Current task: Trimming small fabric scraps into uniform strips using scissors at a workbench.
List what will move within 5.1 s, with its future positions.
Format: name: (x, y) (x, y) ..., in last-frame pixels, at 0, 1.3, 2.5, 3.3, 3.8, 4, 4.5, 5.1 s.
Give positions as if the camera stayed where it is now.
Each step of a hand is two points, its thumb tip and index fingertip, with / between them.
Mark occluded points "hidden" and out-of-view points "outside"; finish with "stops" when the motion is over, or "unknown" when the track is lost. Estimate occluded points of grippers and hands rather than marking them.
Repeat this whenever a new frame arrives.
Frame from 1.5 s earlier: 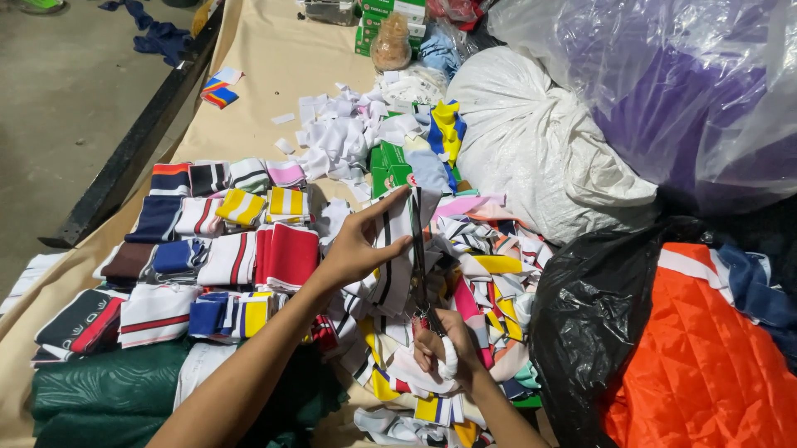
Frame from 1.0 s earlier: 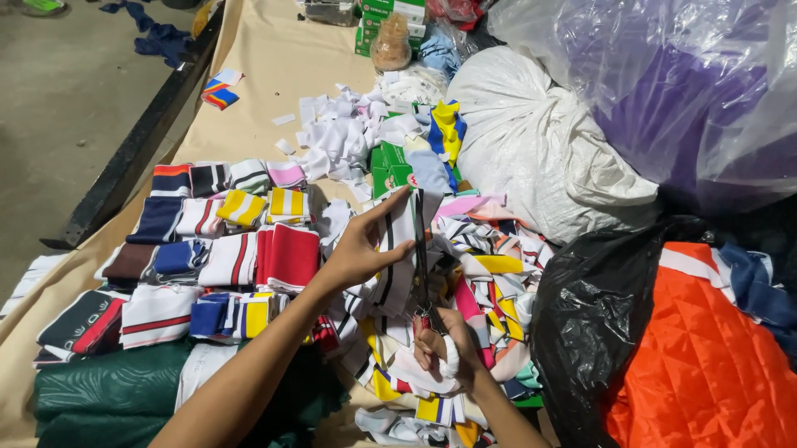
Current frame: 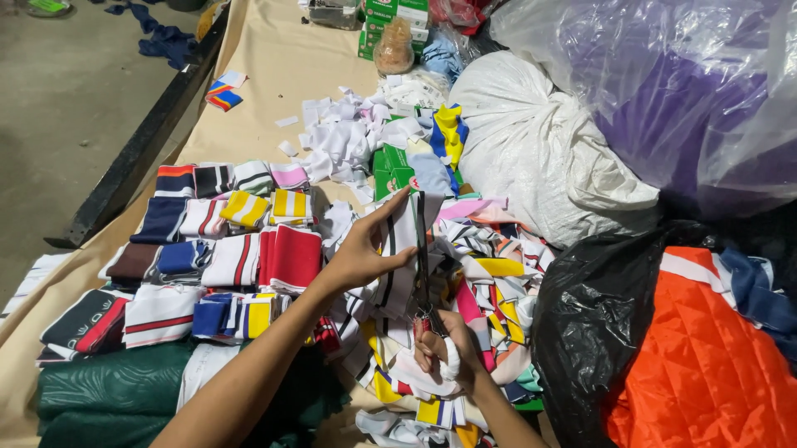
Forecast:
left hand: (415, 250)/(409, 185) (411, 237)/(405, 186) (415, 244)/(409, 189) (417, 251)/(411, 189) (414, 245)/(411, 188) (406, 226)/(409, 192) stops

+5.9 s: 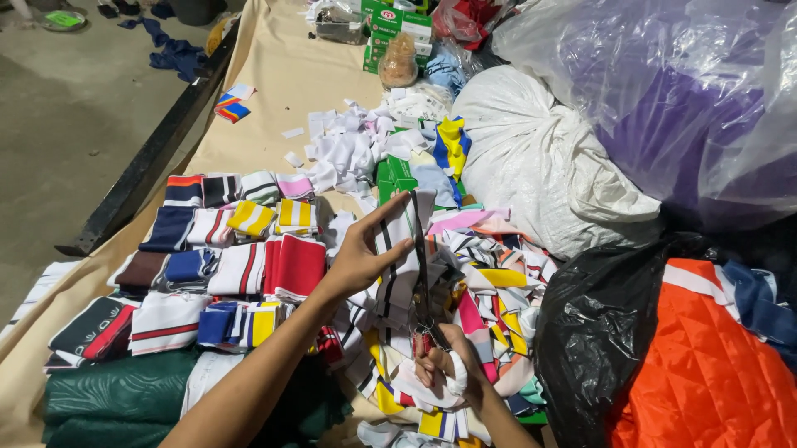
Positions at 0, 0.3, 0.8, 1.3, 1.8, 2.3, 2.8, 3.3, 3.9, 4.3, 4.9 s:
left hand: (413, 241)/(406, 193) (416, 245)/(412, 195) (417, 248)/(414, 197) (419, 254)/(414, 198) (417, 255)/(413, 197) (418, 256)/(413, 198) (418, 255)/(415, 198) (414, 246)/(413, 198) (413, 250)/(415, 198) (414, 241)/(416, 200) (410, 231)/(412, 205)

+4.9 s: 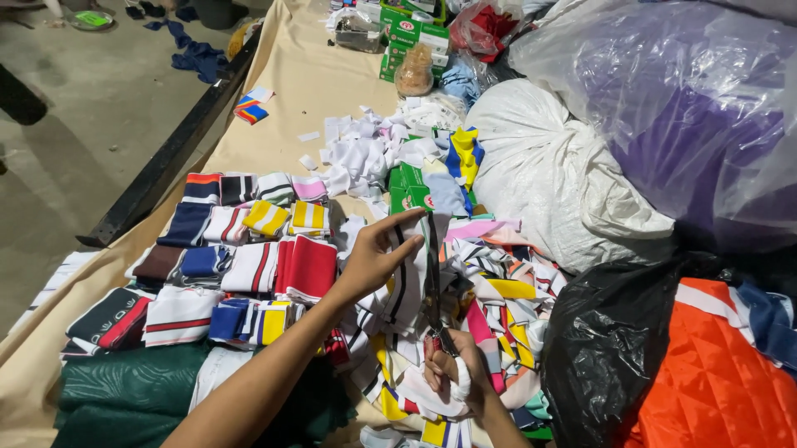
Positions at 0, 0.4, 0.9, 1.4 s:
left hand: (421, 238)/(424, 212) (425, 245)/(425, 209) (428, 254)/(428, 207) (428, 254)/(428, 206)

